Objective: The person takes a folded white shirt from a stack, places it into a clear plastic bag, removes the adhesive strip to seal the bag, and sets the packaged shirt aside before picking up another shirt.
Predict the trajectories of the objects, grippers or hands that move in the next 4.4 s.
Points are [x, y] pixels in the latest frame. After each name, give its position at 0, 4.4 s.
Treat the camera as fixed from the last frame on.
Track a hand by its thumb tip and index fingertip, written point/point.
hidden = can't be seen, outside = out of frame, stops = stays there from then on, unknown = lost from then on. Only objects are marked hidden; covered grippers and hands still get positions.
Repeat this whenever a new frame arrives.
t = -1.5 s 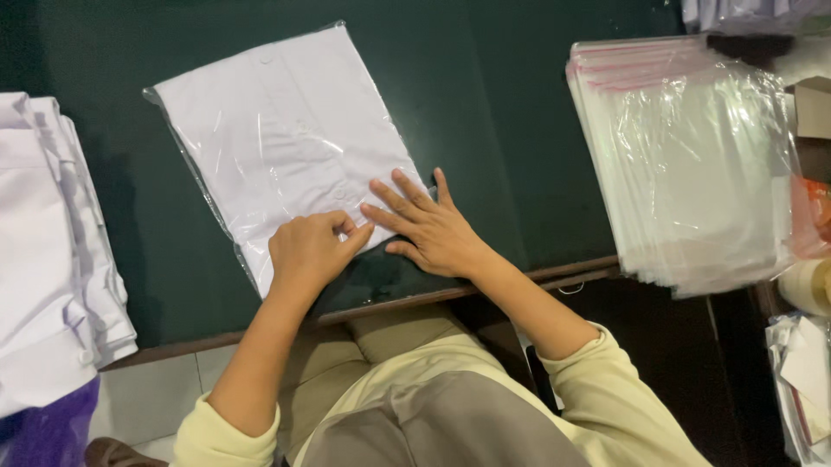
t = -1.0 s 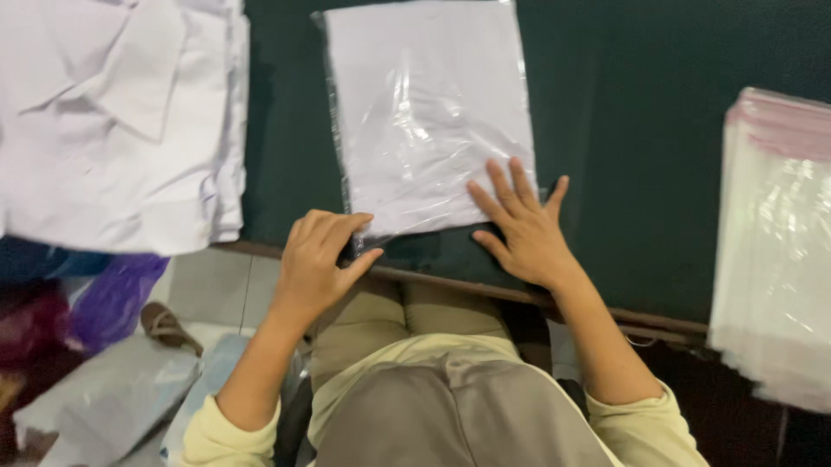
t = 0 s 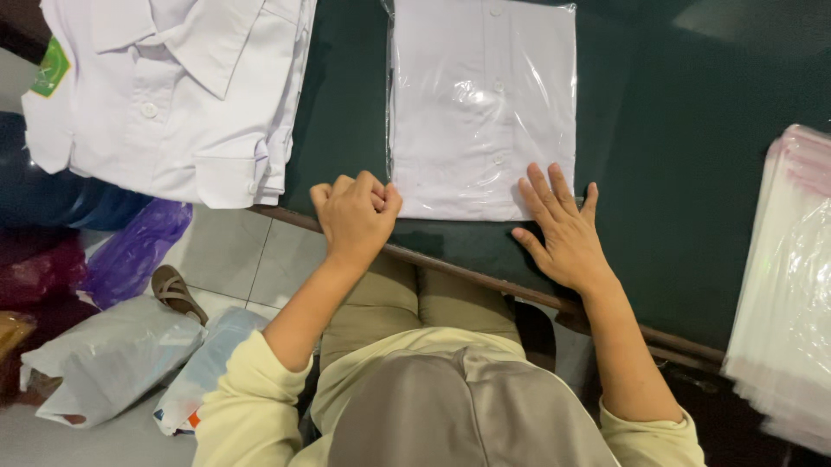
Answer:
left hand: [386, 197]/[377, 208] [621, 222]/[614, 156]
right hand: [513, 239]/[515, 191] [753, 193]/[757, 173]

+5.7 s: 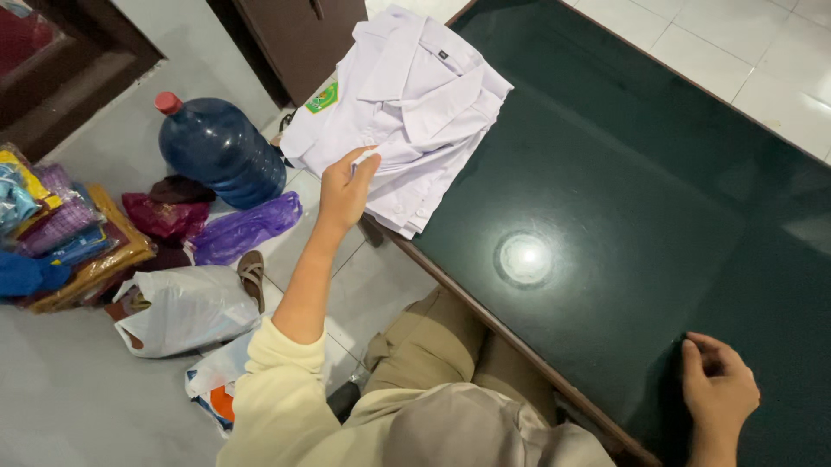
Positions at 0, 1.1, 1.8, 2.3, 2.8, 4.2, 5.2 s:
folded white shirt with green badge: [396, 110] [496, 236] [601, 286] [593, 284] [594, 287] stops
left hand: [376, 164]/[381, 159] [554, 326]/[577, 298] [526, 281]/[507, 253] [532, 279]/[514, 277] [535, 264]/[518, 255] [520, 293]/[503, 289] [538, 241]/[516, 254]
right hand: [691, 352]/[691, 346] [554, 274]/[553, 256] [673, 378]/[677, 381] [672, 361]/[677, 370] [659, 350]/[658, 360] [659, 350]/[675, 349] [662, 282]/[677, 289]

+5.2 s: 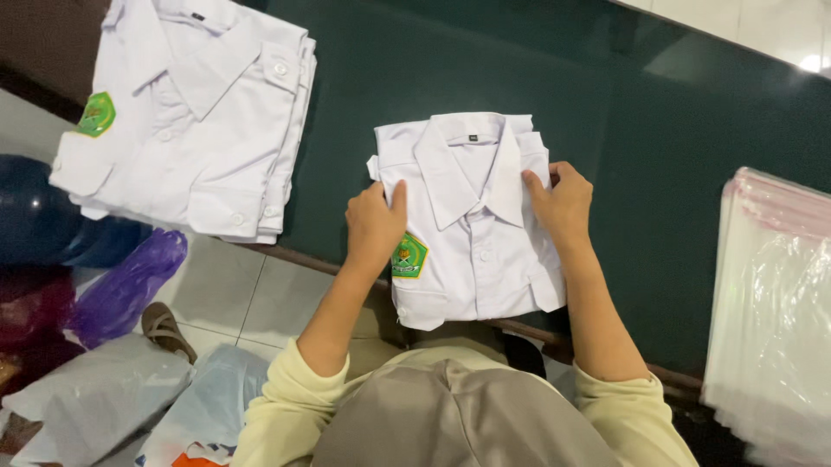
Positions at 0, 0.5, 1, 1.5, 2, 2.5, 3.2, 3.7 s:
folded white shirt with green badge: [471, 218] [476, 217] [473, 217] [474, 221] [473, 213] [512, 188] stops
crumpled clear plastic wrapper: [782, 331] [782, 331] [782, 331] [782, 331] [782, 331] [782, 331] outside outside
left hand: [404, 191]/[391, 210] [398, 189]/[401, 209] [424, 186]/[393, 145] [460, 210]/[421, 163] [438, 218]/[400, 181] [459, 197]/[434, 159] [424, 229]/[414, 193] [425, 229]/[416, 193]
right hand: [528, 182]/[544, 183] [540, 172]/[546, 167] [537, 155]/[560, 126] [514, 139]/[528, 108] [478, 216]/[518, 172] [581, 198]/[600, 162] [792, 342]/[794, 349] outside

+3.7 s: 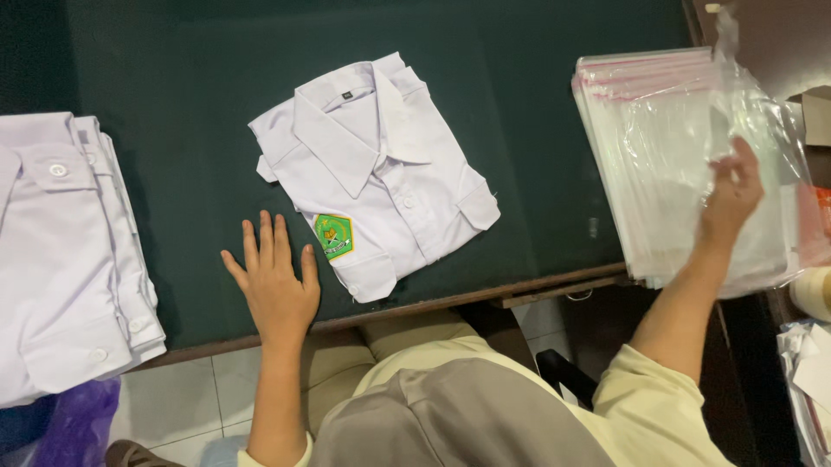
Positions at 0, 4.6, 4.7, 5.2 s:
crumpled clear plastic wrapper: [727, 175] [812, 216] [779, 207] [734, 172]
left hand: [307, 255]/[279, 224] [283, 264]/[283, 252] [281, 266]/[278, 250] [281, 266]/[286, 255]
right hand: [724, 166]/[717, 172] [808, 197]/[791, 220] [741, 193]/[729, 218] [739, 170]/[699, 201]

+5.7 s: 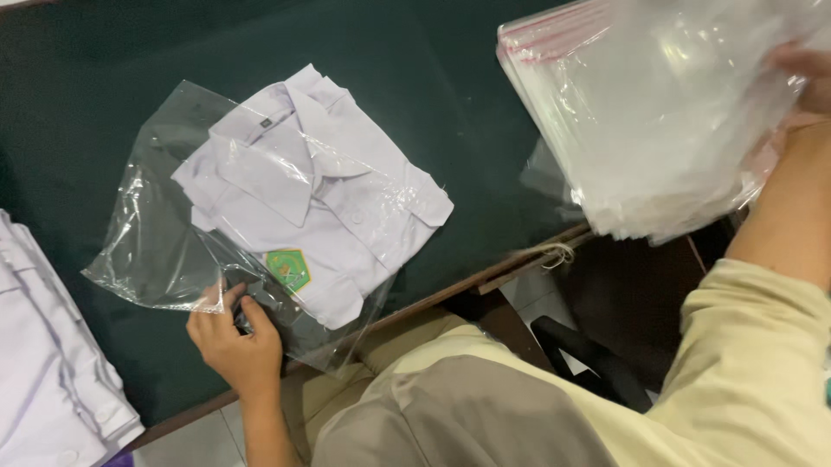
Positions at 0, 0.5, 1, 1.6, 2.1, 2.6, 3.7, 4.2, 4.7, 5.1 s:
folded white shirt with green badge: [312, 195] [312, 195] [312, 195] [312, 195] [380, 206] [436, 210] [435, 222] [414, 254] [456, 237] [481, 234]
clear plastic bag: [227, 227] [224, 234] [227, 230] [170, 253] [163, 286] [161, 254] [161, 254] [161, 254] [161, 254] [215, 283]
crumpled clear plastic wrapper: [708, 97] [651, 108] [613, 146] [531, 228] stops
left hand: [240, 305]/[243, 295] [238, 307]/[242, 298] [227, 309]/[229, 294] [199, 319]/[118, 321] [283, 324]/[238, 292] [355, 279]/[346, 263] [430, 243]/[409, 255] [421, 247]/[403, 246] [329, 350]/[245, 310] [281, 389]/[280, 357]
right hand: [776, 58]/[788, 48] [669, 102]/[727, 86] unknown

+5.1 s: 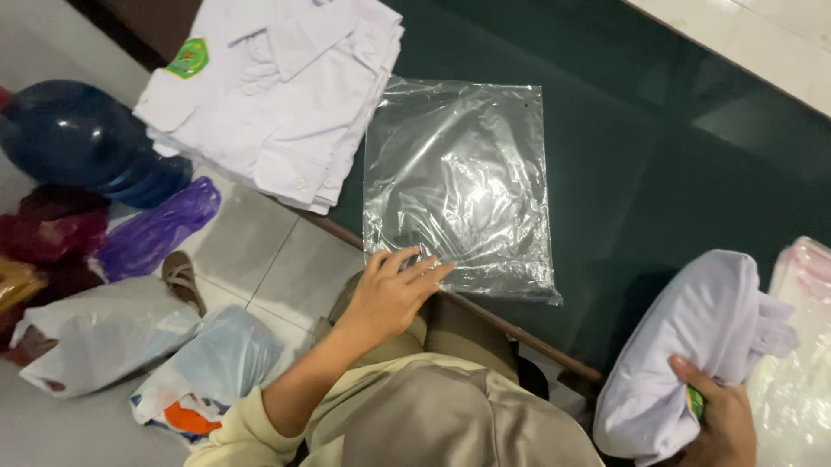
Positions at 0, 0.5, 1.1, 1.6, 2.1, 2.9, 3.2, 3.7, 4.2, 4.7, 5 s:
folded white shirt with green badge: [682, 357] [680, 367] [569, 344] [580, 344] [603, 322] [607, 302] [605, 299] [637, 309] [693, 306] [659, 308] [733, 327]
clear plastic bag: [460, 188] [511, 184] [505, 167] [492, 169] [483, 187] [576, 207] [598, 227] [664, 230] [695, 257] [666, 259] [740, 283]
left hand: [423, 289]/[453, 272] [474, 278]/[490, 262] [500, 248]/[511, 235] [513, 261]/[521, 243] [524, 310]/[536, 266] [606, 369]/[637, 342] [626, 421]/[672, 412] [621, 315]/[569, 232] [606, 372]/[594, 284] [589, 342]/[592, 326] [565, 339]/[585, 332]
right hand: [678, 360]/[699, 359] [677, 379]/[667, 363] [561, 382]/[565, 340] [568, 390]/[572, 344] [564, 354]/[579, 301] [573, 329]/[608, 280] [584, 324]/[631, 282] [610, 304]/[641, 271] [635, 302]/[667, 280] [609, 294]/[630, 279] [629, 267]/[655, 250]

